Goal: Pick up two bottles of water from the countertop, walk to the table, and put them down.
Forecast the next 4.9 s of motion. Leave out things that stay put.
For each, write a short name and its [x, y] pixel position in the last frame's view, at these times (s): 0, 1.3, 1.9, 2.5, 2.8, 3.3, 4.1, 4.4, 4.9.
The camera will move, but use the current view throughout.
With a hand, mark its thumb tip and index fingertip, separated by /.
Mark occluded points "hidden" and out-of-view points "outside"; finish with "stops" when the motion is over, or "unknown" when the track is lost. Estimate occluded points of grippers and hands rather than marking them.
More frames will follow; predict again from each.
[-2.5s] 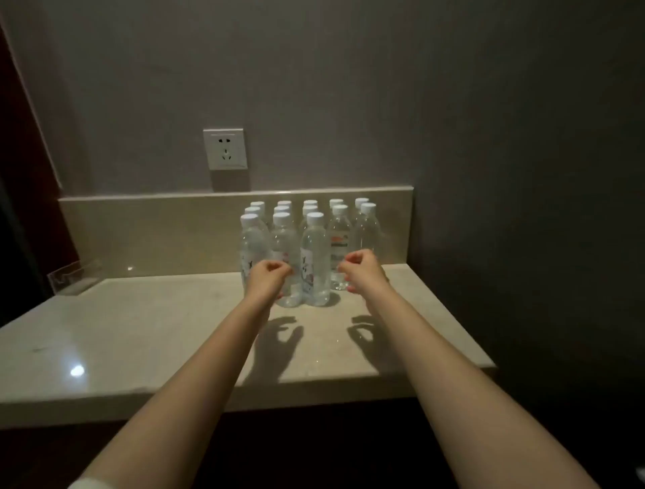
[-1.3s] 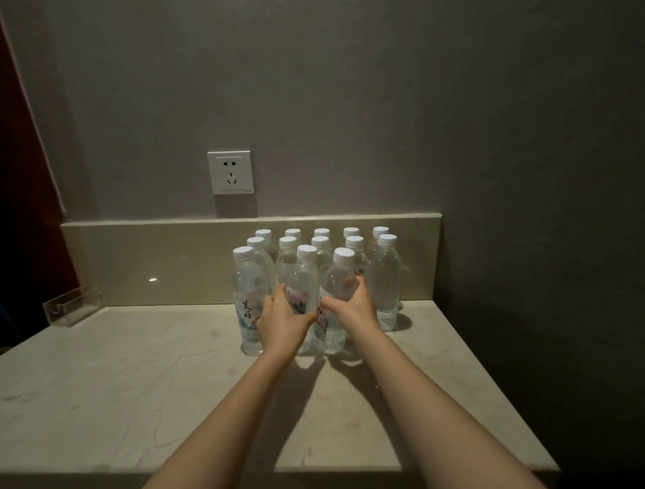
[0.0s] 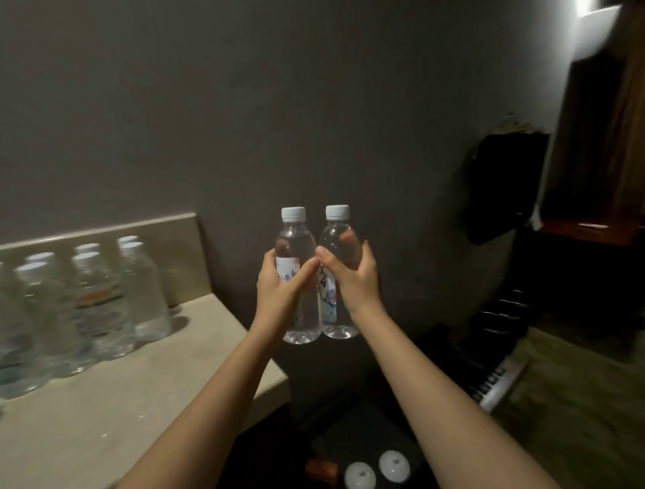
clear water bottle with white cap: [297, 276] outside outside outside outside outside [637, 171] [607, 177] [568, 190]
clear water bottle with white cap: [339, 273] outside outside outside outside outside outside [617, 175] [578, 185]
left hand: [316, 259]/[298, 248] outside outside outside outside outside outside/[635, 164] [612, 173]/[606, 170] [572, 186]/[565, 183]
right hand: [316, 250]/[356, 237] outside outside outside outside outside [643, 165]/[640, 166] [612, 171]/[611, 171] [573, 183]/[572, 182]

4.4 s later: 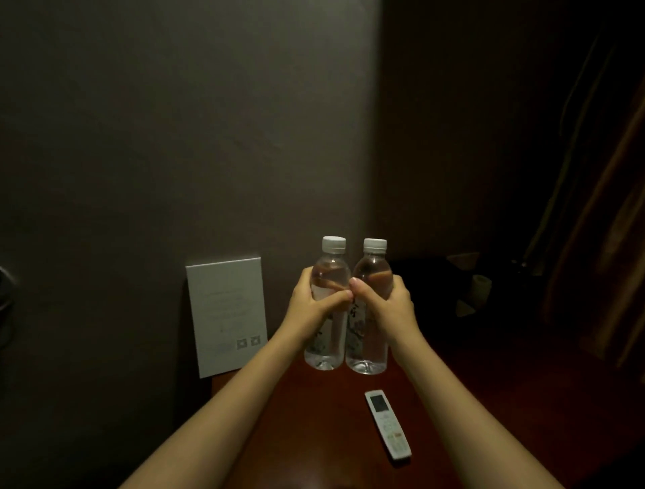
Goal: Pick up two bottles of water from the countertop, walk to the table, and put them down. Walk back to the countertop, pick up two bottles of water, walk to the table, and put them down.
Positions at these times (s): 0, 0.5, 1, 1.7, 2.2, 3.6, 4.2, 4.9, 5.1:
clear water bottle with white cap: [329, 303] [310, 289] [291, 305] [284, 318] [281, 318] [273, 318] [273, 318] hidden hidden
clear water bottle with white cap: [370, 308] [344, 279] [316, 297] [306, 309] [301, 310] [295, 314] [295, 314] hidden hidden
left hand: [351, 290]/[336, 269] [325, 278]/[310, 262] [306, 295]/[287, 284] [298, 311]/[277, 301] [294, 311]/[273, 302] [292, 302]/[296, 303] [164, 320]/[179, 328] unknown
right hand: [351, 280]/[366, 277] [330, 268]/[343, 262] [305, 292]/[315, 281] [297, 310]/[304, 298] [293, 310]/[302, 299] [305, 297]/[303, 300] [166, 325]/[171, 336] unknown

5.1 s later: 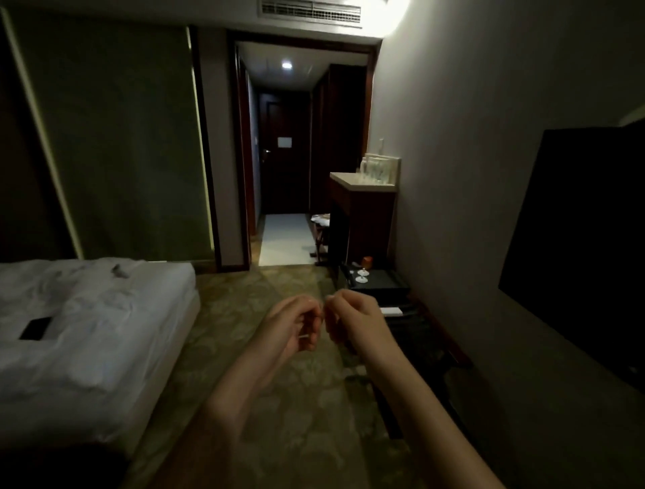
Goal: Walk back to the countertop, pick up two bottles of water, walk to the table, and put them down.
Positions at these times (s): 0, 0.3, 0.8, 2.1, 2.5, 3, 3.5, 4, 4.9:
left hand: [316, 301]/[322, 316] [287, 224]/[291, 228] [288, 178]/[289, 179] [328, 157]/[327, 159] [353, 160]/[351, 161] [362, 164]/[359, 165] stops
right hand: [325, 299]/[326, 320] [293, 219]/[290, 227] [288, 177]/[287, 180] [328, 157]/[326, 159] [353, 161]/[351, 162] [365, 165]/[362, 165] [366, 165]/[363, 165] [366, 165]/[365, 164] [364, 169]/[370, 164]

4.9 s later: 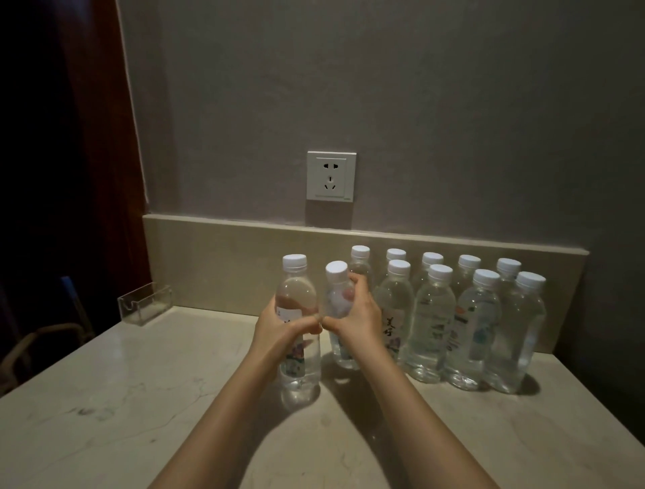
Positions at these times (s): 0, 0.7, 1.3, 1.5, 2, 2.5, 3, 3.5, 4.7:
clear water bottle with white cap: [297, 326] [365, 323] hidden hidden hidden hidden hidden hidden hidden
clear water bottle with white cap: [343, 315] [424, 317] hidden hidden hidden hidden hidden hidden hidden
left hand: [322, 326]/[309, 306] [398, 336]/[378, 304] unknown
right hand: [318, 319]/[341, 281] [390, 318]/[418, 293] unknown

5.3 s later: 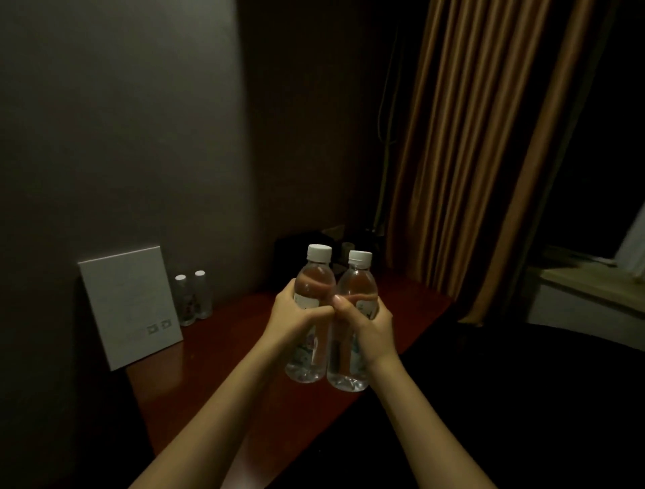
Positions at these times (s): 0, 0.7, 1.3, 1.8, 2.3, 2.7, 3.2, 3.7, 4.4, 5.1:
clear water bottle with white cap: [312, 315] [260, 241] [232, 255] [230, 282] [221, 287] [218, 289] [216, 288] [216, 288] [216, 288] hidden
clear water bottle with white cap: [354, 322] [285, 244] [250, 251] [243, 278] [237, 282] [234, 284] [232, 282] [231, 283] [235, 252] hidden
left hand: [337, 307]/[325, 281] [274, 237]/[264, 227] [242, 253]/[227, 248] [238, 285]/[222, 279] [228, 291]/[212, 294] [227, 295]/[218, 305] [222, 298]/[211, 306] [222, 301]/[217, 304] [171, 263]/[179, 260] unknown
right hand: [334, 301]/[343, 295] [270, 234]/[276, 231] [237, 253]/[243, 251] [235, 285]/[239, 278] [229, 290]/[233, 279] [227, 292]/[232, 286] [226, 291]/[232, 284] [229, 293]/[236, 287] [172, 263]/[179, 264] unknown

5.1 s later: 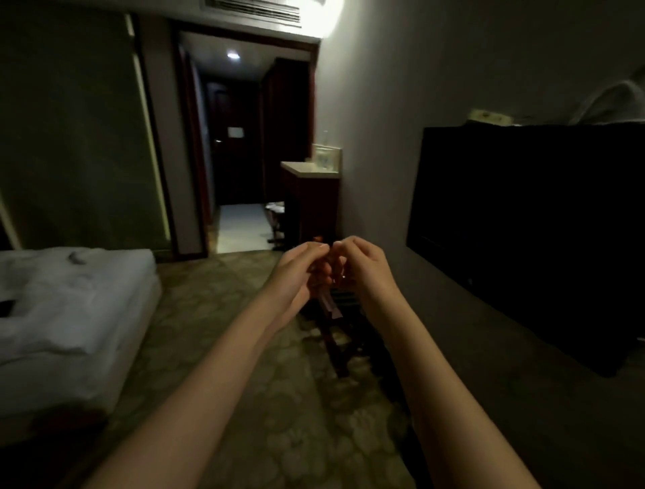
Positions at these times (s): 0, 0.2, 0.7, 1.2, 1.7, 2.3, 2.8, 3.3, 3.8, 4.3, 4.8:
left hand: [328, 248]/[338, 252] [263, 212]/[269, 214] [187, 156]/[191, 157] [186, 142]/[185, 144] [212, 140]/[213, 142] [255, 140]/[254, 142] [291, 147]/[288, 147] [310, 147]/[309, 147] [320, 149]/[322, 148] [320, 153]/[321, 152] [316, 162]/[321, 158]
right hand: [333, 244]/[329, 256] [265, 209]/[262, 217] [188, 157]/[186, 162] [184, 143]/[183, 145] [213, 142]/[211, 143] [255, 141]/[253, 141] [291, 147]/[289, 147] [311, 147]/[309, 147] [320, 149]/[324, 147] [318, 155]/[324, 150] [316, 160]/[323, 154]

